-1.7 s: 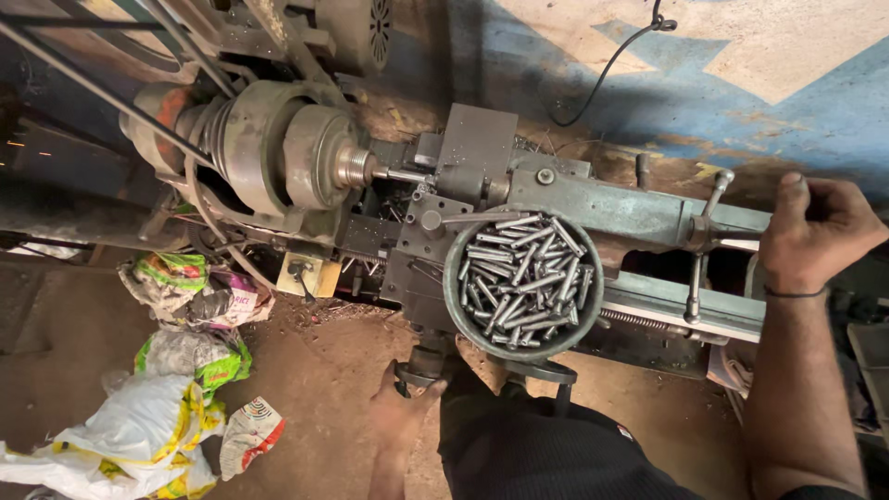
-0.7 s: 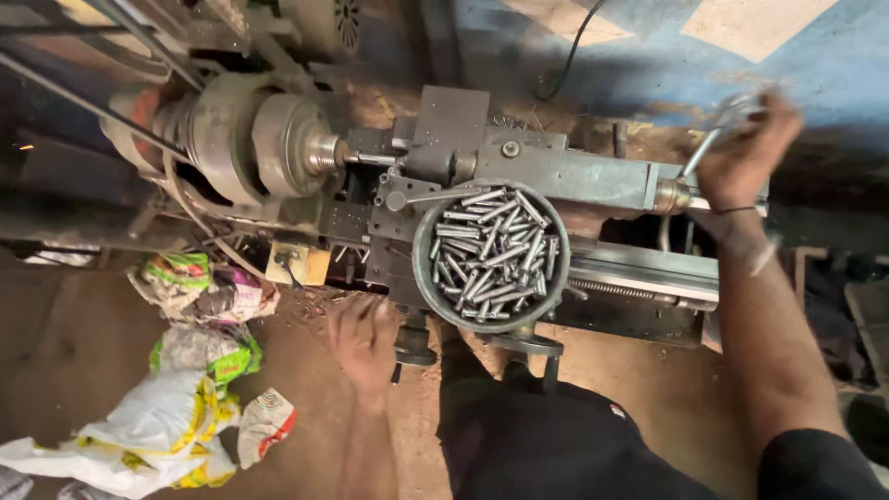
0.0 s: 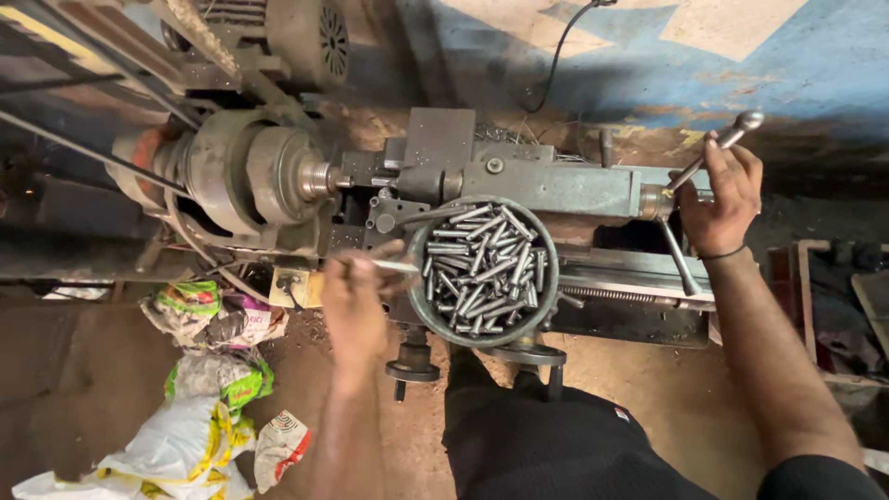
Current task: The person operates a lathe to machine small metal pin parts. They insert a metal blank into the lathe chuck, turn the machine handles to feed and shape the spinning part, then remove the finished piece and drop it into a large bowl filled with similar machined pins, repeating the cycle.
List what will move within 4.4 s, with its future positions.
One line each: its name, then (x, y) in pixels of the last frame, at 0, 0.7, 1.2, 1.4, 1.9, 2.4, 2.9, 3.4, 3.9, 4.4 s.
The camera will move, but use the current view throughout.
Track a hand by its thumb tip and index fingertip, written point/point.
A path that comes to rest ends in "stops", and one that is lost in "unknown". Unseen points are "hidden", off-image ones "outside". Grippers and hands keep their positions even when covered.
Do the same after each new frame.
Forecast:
small steel pin: (394, 265) (379, 181) (383, 182) (383, 181) (368, 181) stops
left hand: (369, 257)/(377, 256) (357, 185)/(363, 181) (360, 184)/(362, 190) (362, 182)/(362, 187) (340, 278)/(324, 264) (393, 371)/(406, 373) (388, 371)/(403, 360) (430, 374)/(409, 359) (366, 368)/(399, 360) (368, 357)/(385, 356)
right hand: (684, 172)/(709, 141) (682, 174)/(702, 134) (659, 183)/(674, 156) (680, 225)/(673, 253) (767, 197)/(813, 167) (731, 132)/(733, 125) (731, 129)/(732, 129) (728, 130)/(730, 130) (740, 132)/(757, 109) (641, 220)/(651, 229)

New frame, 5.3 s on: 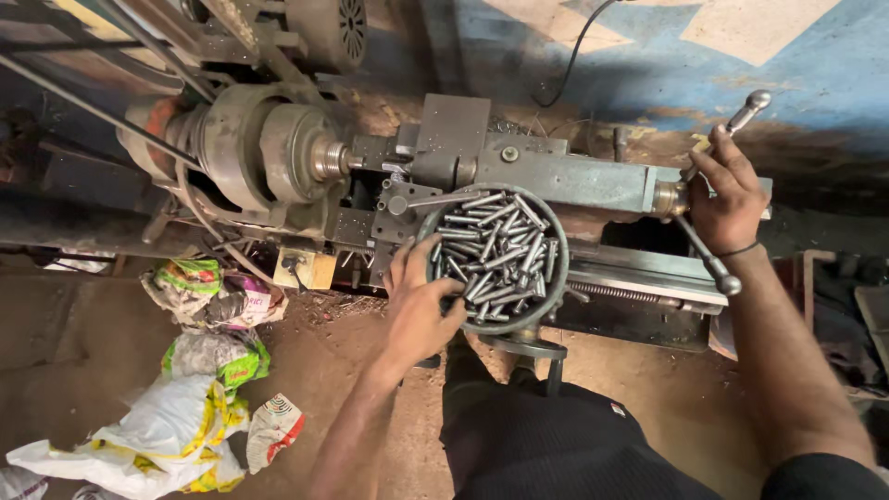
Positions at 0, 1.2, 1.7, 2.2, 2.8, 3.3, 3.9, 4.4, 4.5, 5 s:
left hand: (461, 306)/(460, 292) (377, 169)/(378, 173) (371, 167)/(373, 171) (377, 163)/(374, 168) (340, 288)/(324, 285) (381, 341)/(398, 352) (390, 360)/(404, 347) (433, 367)/(392, 346) (431, 369)/(387, 347) (426, 362)/(399, 344)
right hand: (699, 168)/(698, 153) (671, 194)/(676, 167) (721, 158)/(719, 148) (777, 296)/(735, 274) (728, 271)/(774, 255) (799, 278)/(793, 236) (669, 213)/(649, 201) stops

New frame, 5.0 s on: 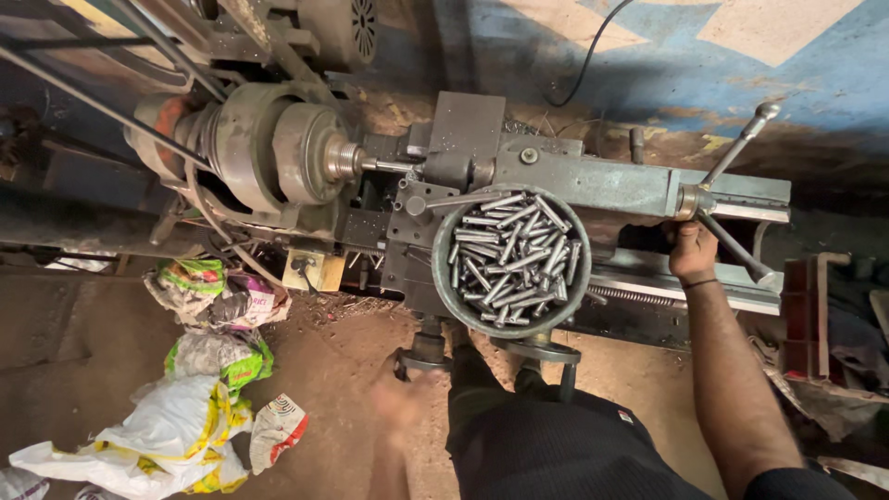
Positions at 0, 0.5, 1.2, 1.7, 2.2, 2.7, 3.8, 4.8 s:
small steel pin: hidden hidden hidden hidden (341, 213) (393, 168) stops
left hand: (437, 367)/(409, 347) (370, 354)/(405, 355) (473, 312)/(458, 299) (465, 296)/(456, 287) (354, 224)/(360, 214) (390, 168)/(393, 158) (380, 179)/(388, 153) (456, 368)/(451, 362)
right hand: (687, 218)/(665, 208) (655, 213)/(665, 208) (746, 223)/(752, 205) (685, 191)/(689, 172) (764, 179)/(753, 177) (769, 171)/(756, 165) (800, 310)/(776, 310) (779, 124)/(783, 121)

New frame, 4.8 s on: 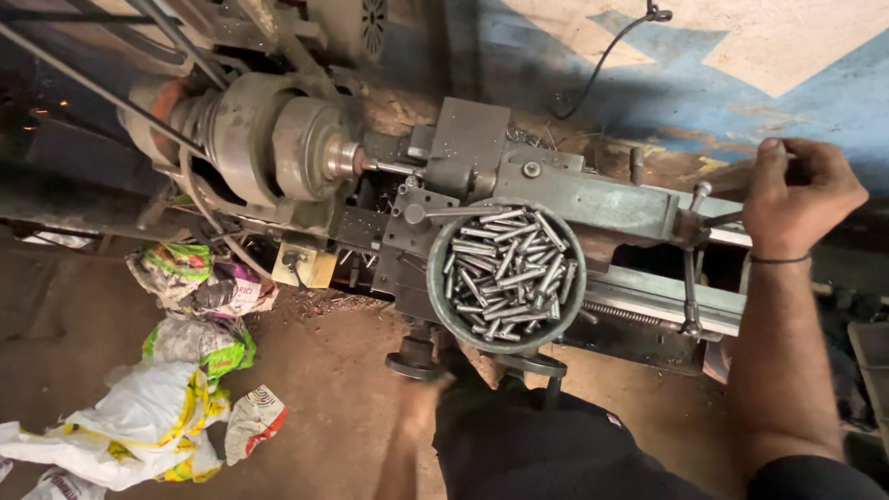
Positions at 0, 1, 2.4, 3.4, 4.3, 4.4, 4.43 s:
left hand: (440, 372)/(436, 365) (437, 375)/(378, 353) (508, 295)/(508, 272) (395, 168)/(399, 158) (387, 178)/(397, 151) (380, 201)/(374, 177) (373, 216)/(365, 194)
right hand: (775, 158)/(780, 156) (771, 162)/(774, 156) (749, 169)/(783, 155) (698, 211)/(700, 190) (790, 313)/(777, 294) (766, 317)/(782, 291) (772, 310)/(798, 287)

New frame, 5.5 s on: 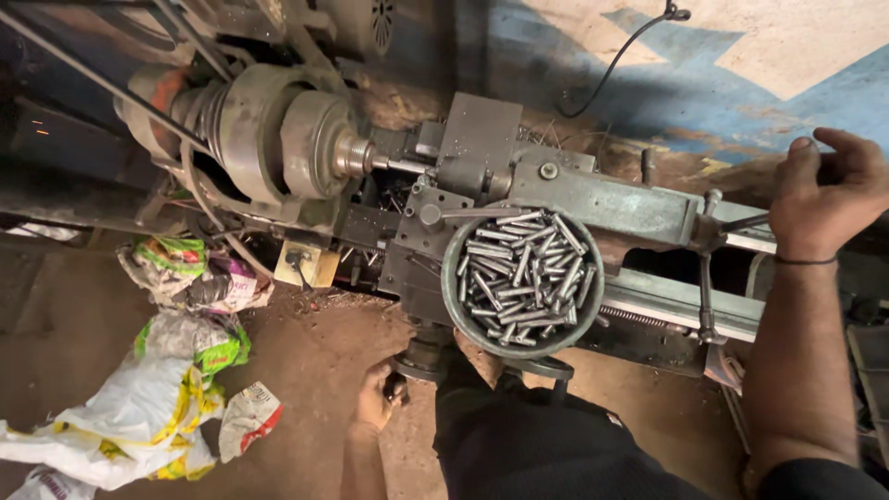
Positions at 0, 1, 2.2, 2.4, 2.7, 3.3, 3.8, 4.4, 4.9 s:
small steel pin: hidden hidden hidden hidden (414, 208) (412, 168) (414, 168) (400, 164) (400, 164)
left hand: (396, 364)/(407, 361) (381, 360)/(401, 354) (479, 247)/(476, 231) (474, 249)/(478, 235) (394, 199)/(400, 190) (389, 167)/(403, 164) (399, 167)/(395, 171) (353, 264)/(340, 247) (398, 356)/(403, 363)
right hand: (806, 154)/(816, 141) (828, 201)/(851, 173) (724, 214)/(744, 186) (719, 214)/(739, 188) (715, 213)/(729, 189) (709, 211)/(714, 189) (753, 268)/(722, 305) (818, 243)/(871, 224) (797, 160)/(798, 157)

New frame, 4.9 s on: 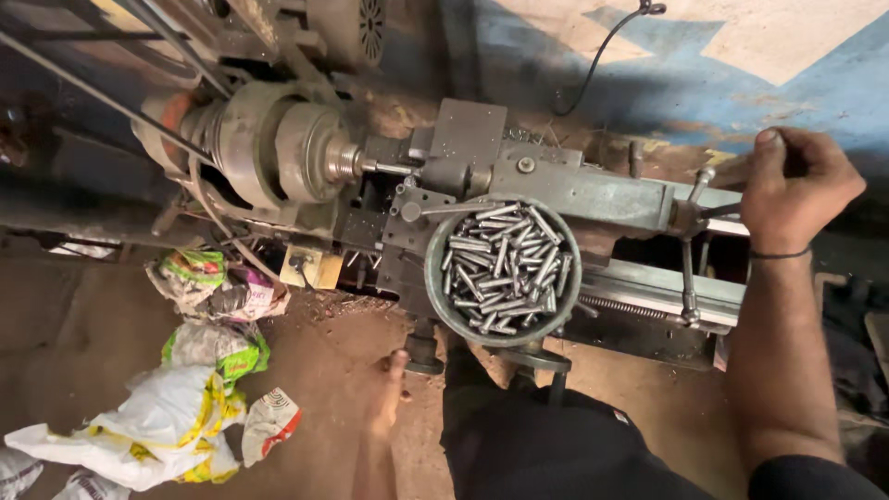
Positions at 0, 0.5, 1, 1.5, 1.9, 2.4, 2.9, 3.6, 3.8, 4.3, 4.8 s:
small steel pin: hidden hidden hidden hidden hidden hidden hidden (315, 183) (317, 178) (406, 169) (408, 172)
left hand: (399, 355)/(406, 363) (390, 357)/(406, 357) (436, 369)/(409, 355) (368, 354)/(403, 341) (364, 349)/(402, 338) (391, 320)/(379, 312) (468, 266)/(468, 254) (309, 197)/(311, 187) (325, 196)/(324, 177) (393, 165)/(402, 154) (389, 169)/(388, 174)
right hand: (773, 141)/(774, 138) (771, 137)/(772, 140) (773, 151)/(770, 144) (765, 163)/(800, 136) (666, 264)/(678, 286) (783, 160)/(830, 131) (705, 200)/(713, 178) (702, 204)/(694, 186) (701, 209)/(692, 187) (701, 211)/(692, 189) (692, 230)/(692, 205)

